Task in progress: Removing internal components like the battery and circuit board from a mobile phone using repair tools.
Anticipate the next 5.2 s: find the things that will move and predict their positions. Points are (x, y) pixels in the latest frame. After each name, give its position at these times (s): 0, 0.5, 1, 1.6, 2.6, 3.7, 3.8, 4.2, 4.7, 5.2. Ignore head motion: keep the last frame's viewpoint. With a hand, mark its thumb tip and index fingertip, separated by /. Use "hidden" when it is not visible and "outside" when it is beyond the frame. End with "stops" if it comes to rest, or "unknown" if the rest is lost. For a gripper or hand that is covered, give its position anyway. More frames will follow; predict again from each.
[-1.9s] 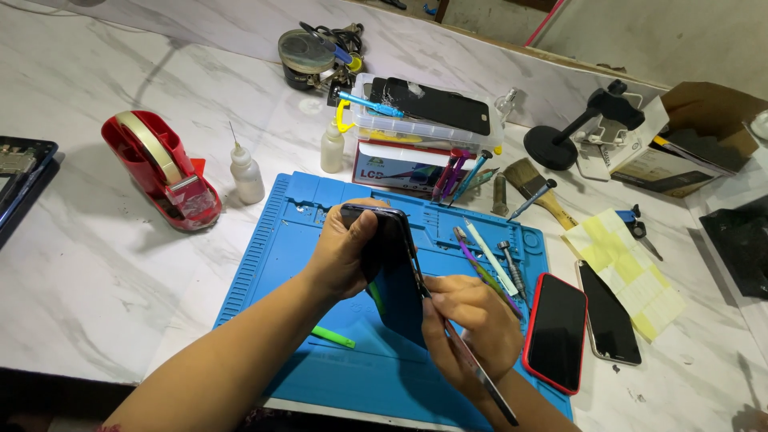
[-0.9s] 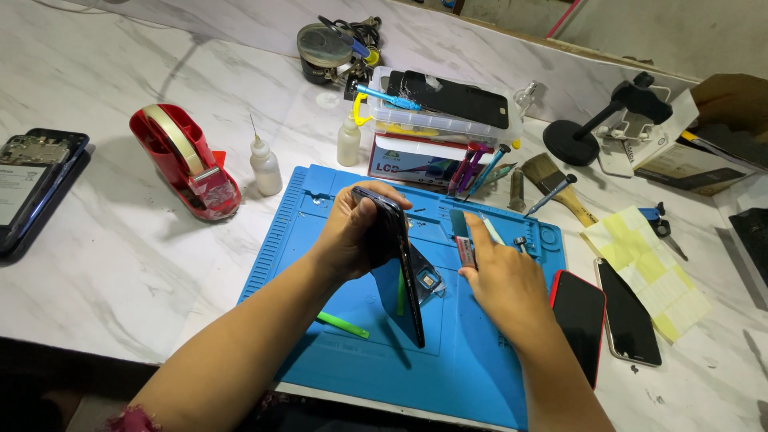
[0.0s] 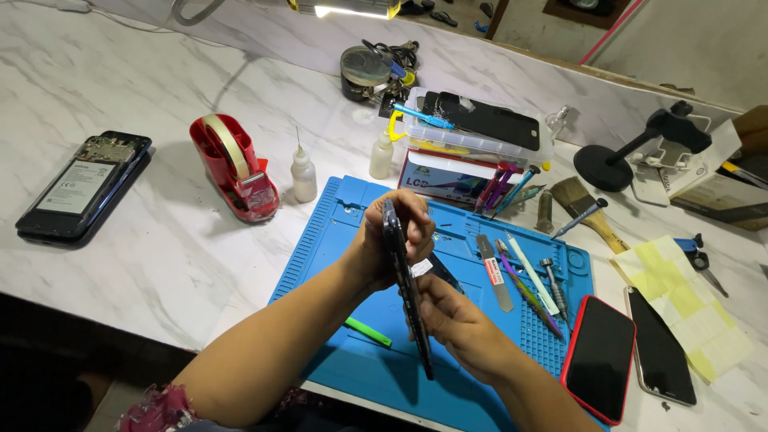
black phone with exposed battery: (407, 286) (481, 236) (466, 253) (440, 226) (435, 217) (463, 249) (458, 247) (446, 214) (441, 220) (430, 207)
left hand: (371, 215)/(422, 222) (457, 292)/(474, 225) (478, 316)/(484, 214) (456, 234)/(433, 169) (469, 255)/(433, 175) (493, 285)/(463, 219) (492, 286)/(458, 215) (475, 254)/(440, 183) (458, 221)/(435, 193) (444, 208)/(424, 191)
right hand: (421, 300)/(410, 296) (514, 251)/(507, 241) (510, 235)/(478, 231) (424, 273)/(420, 266) (471, 288)/(463, 282) (505, 299)/(499, 289) (510, 290)/(503, 283) (448, 290)/(447, 283) (481, 264)/(477, 257) (490, 281)/(497, 266)

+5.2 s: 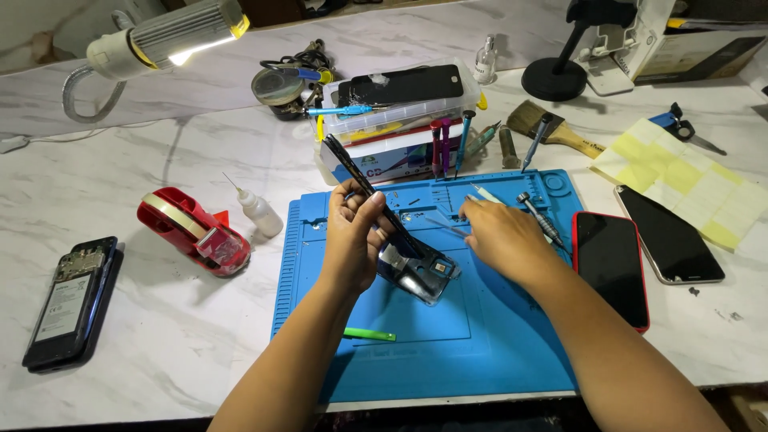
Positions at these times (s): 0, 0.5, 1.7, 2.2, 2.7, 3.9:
black phone with exposed battery: (371, 197) (356, 197) (355, 202) (360, 207) (365, 208) (358, 204)
flat metal pry tool with red label: (462, 230) (473, 245) (439, 265) (458, 243) (467, 232) (451, 276)
left hand: (379, 193)/(362, 183) (366, 188)/(344, 183) (372, 193)/(335, 192) (381, 200)/(342, 197) (389, 205)/(349, 197) (364, 199)/(344, 191)
right hand: (470, 241)/(471, 223) (431, 241)/(433, 231) (419, 239)/(417, 238) (424, 230)/(422, 227) (426, 228)/(427, 230) (421, 246)/(426, 252)

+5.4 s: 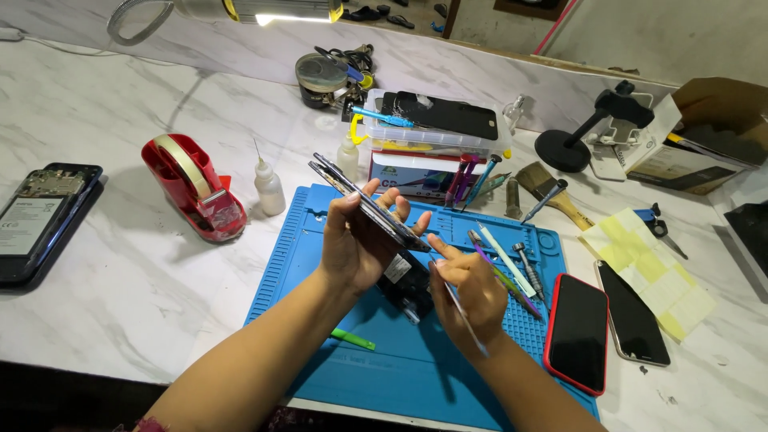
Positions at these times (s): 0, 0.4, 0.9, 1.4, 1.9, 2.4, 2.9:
black phone with exposed battery: (370, 209) (376, 213) (378, 216) (376, 215) (374, 215) (403, 223) (404, 227)
flat metal pry tool with red label: (460, 307) (454, 321) (455, 330) (503, 292) (502, 257) (457, 239) (413, 274)
left hand: (359, 192)/(380, 180) (364, 200)/(385, 193) (362, 205)/(390, 196) (361, 204)/(384, 196) (368, 213)/(382, 179) (389, 206)/(424, 195) (393, 207)/(431, 203)
right hand: (433, 262)/(433, 274) (441, 263)/(437, 273) (449, 262)/(438, 274) (456, 254)/(459, 264) (451, 240)/(460, 248) (430, 247)/(434, 240) (389, 308)/(408, 268)

